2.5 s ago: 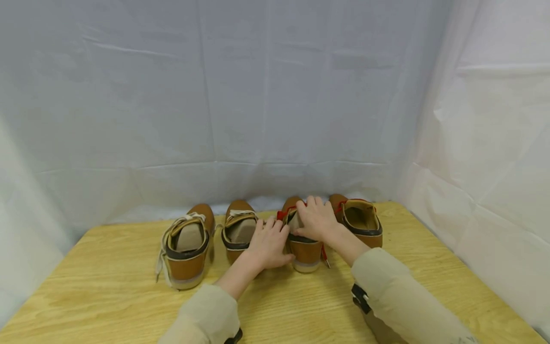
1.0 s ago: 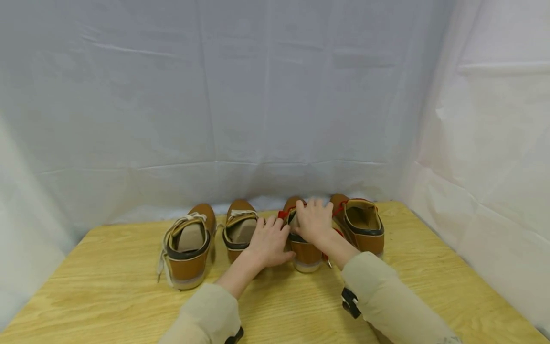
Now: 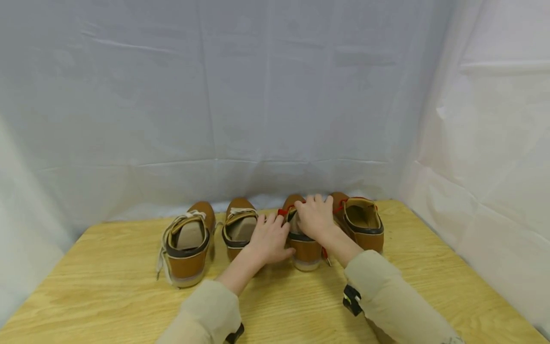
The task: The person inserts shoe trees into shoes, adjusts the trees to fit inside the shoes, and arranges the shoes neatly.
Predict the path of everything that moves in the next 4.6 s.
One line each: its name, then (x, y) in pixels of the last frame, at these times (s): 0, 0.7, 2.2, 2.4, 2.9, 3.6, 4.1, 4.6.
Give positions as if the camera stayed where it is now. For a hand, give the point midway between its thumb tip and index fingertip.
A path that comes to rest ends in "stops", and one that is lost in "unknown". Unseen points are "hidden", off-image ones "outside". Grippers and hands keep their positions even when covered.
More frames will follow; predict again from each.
right hand: (291, 211) (291, 213) (292, 223) (294, 215) stops

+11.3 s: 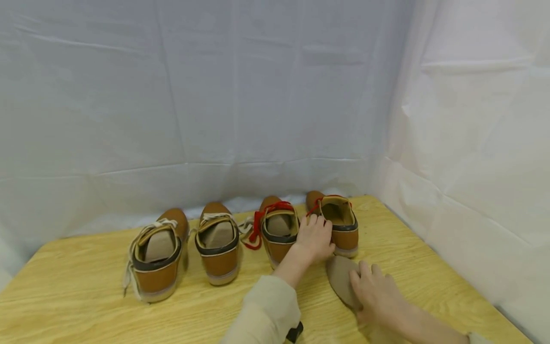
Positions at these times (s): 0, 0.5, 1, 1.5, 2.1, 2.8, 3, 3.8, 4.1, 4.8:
beige insole: (352, 290) (351, 285) (351, 282) (355, 271) (355, 268) (363, 252) (371, 239) (356, 219) (349, 219) (342, 216)
right hand: (349, 295) (345, 285) (345, 285) (347, 274) (350, 272) (359, 255) (367, 243) (352, 220) (347, 220) (338, 216)

